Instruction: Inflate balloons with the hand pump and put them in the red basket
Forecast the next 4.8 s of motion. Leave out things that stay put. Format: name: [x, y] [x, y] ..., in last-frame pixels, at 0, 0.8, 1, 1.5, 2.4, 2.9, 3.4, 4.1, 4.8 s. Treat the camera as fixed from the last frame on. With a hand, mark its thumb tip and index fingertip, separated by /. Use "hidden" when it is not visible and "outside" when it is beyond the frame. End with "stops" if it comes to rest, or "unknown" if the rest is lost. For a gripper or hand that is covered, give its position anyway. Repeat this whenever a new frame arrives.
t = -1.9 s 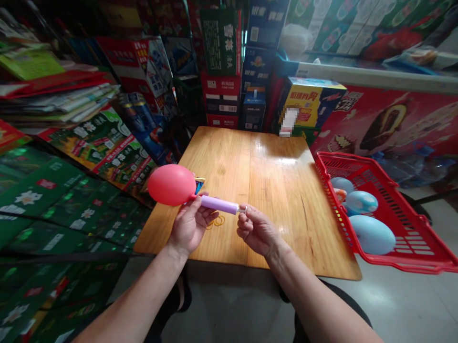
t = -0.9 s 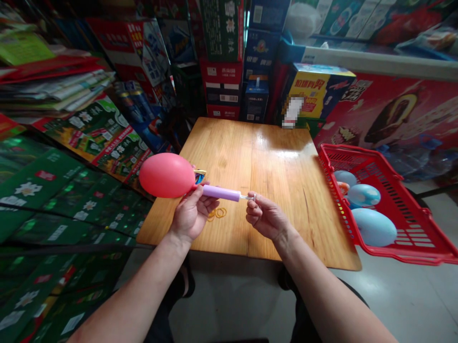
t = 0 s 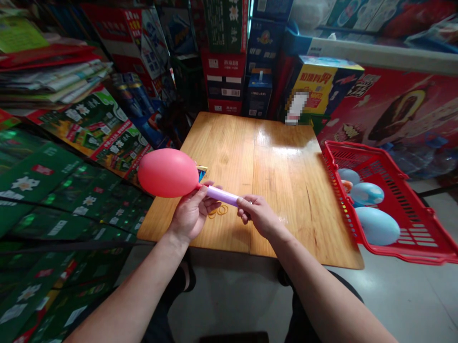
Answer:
red balloon: [168, 172] [113, 168] [119, 170] [145, 234] outside outside outside [167, 342] [175, 331]
purple hand pump: [223, 196] [229, 183] [225, 184] [218, 191] stops
left hand: [206, 186]/[210, 183] [158, 173]/[163, 172] [163, 176]/[168, 175] [197, 252]/[203, 249] outside outside outside [182, 296]/[189, 294] [182, 282]/[189, 282]
right hand: [236, 197]/[239, 208] [232, 193]/[236, 192] [230, 195]/[237, 187] [216, 261]/[214, 264] unknown

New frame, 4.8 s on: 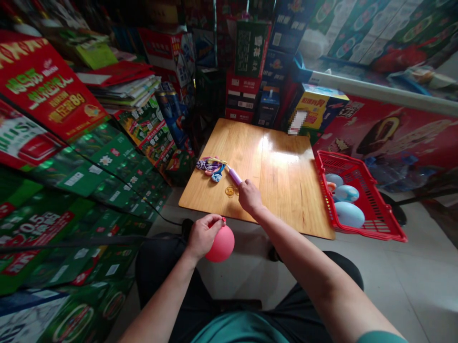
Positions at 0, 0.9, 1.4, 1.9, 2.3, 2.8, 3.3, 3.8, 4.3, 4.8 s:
red balloon: [220, 243] [262, 255] [272, 259] [271, 245] [269, 254] [257, 251] [266, 248] [264, 250] [261, 253] [252, 258]
left hand: [223, 220]/[225, 223] [265, 219]/[260, 219] [275, 219]/[264, 214] [274, 214]/[266, 206] [276, 225]/[275, 220] [266, 220]/[263, 217] [268, 215]/[261, 211] [268, 218]/[262, 213] [270, 223]/[262, 216] [263, 226]/[264, 221]
right hand: [241, 190]/[238, 189] [263, 214]/[265, 218] [280, 211]/[278, 217] [273, 221]/[276, 220] [271, 220]/[279, 218] [265, 216]/[266, 217] [271, 215]/[274, 218] [261, 217]/[266, 219] stops

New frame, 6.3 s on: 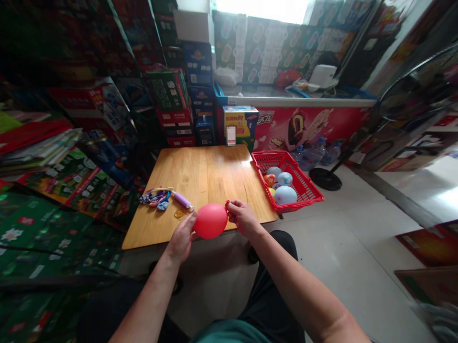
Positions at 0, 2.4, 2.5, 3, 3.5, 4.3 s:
red balloon: [211, 221] [264, 170] [264, 170] [264, 170] [264, 170] hidden
left hand: [198, 212]/[205, 211] [250, 188]/[247, 183] [240, 204]/[237, 197] [176, 261]/[176, 254] [82, 294]/[77, 288] [162, 202]/[162, 199]

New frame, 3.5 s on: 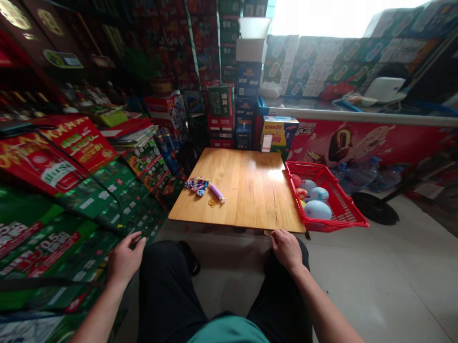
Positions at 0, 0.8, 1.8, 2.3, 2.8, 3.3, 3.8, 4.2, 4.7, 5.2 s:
yellow marbled balloon: [200, 180] [200, 180] [200, 178] [225, 182] [233, 184] [231, 187] [229, 189] [230, 190] [225, 187] [223, 189]
left hand: [145, 237]/[142, 233] [203, 188]/[203, 185] [196, 182]/[193, 180] [197, 180]/[201, 178] [215, 173]/[214, 175] [230, 182]/[230, 184] [225, 180]/[225, 183] [228, 186]/[227, 185] [215, 181]/[216, 183] [221, 183]/[219, 185]
right hand: [274, 236]/[272, 238] [263, 230]/[262, 233] [203, 178]/[201, 177] [224, 179]/[224, 180] [233, 180]/[234, 182] [233, 180]/[235, 182] [235, 186]/[236, 186] [237, 180]/[238, 185] [237, 181]/[240, 185] [230, 184]/[232, 188]

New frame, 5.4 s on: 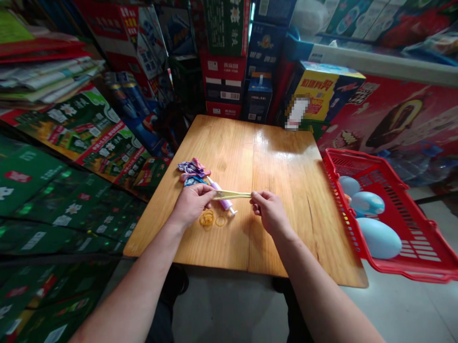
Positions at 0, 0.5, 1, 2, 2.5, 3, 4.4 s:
yellow marbled balloon: [229, 194] [224, 201] [228, 200] [213, 185] [223, 196] [230, 200] [233, 206]
left hand: [221, 191]/[217, 195] [218, 195]/[215, 197] [224, 196]/[222, 201] [186, 180]/[186, 183] [210, 190]/[210, 194] [225, 195]/[223, 204] [235, 207]/[234, 210]
right hand: [251, 192]/[254, 200] [243, 198]/[245, 206] [242, 195]/[243, 198] [268, 185]/[272, 189] [250, 195]/[252, 199] [240, 202]/[241, 204] [233, 206]/[235, 207]

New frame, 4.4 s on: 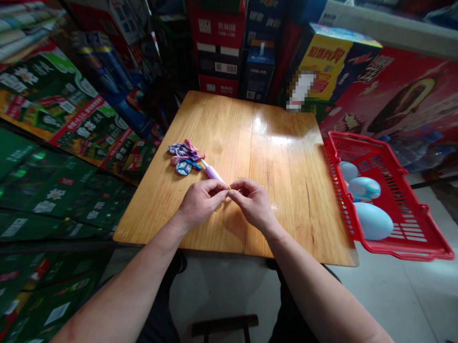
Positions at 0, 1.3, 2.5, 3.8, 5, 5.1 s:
purple hand pump: [216, 177] [216, 177] [212, 180] [239, 186] [233, 185] [233, 185]
yellow marbled balloon: [228, 191] [226, 196] [204, 181] [191, 170] [198, 172] [199, 172]
left hand: [231, 191]/[230, 195] [228, 196]/[226, 202] [211, 182]/[211, 182] [208, 172]/[206, 173] [212, 175]/[207, 176] [211, 176]/[207, 176]
right hand: [229, 190]/[230, 191] [226, 196]/[227, 196] [223, 191]/[224, 191] [254, 197]/[250, 195] [247, 195]/[243, 191] [247, 195]/[244, 191]

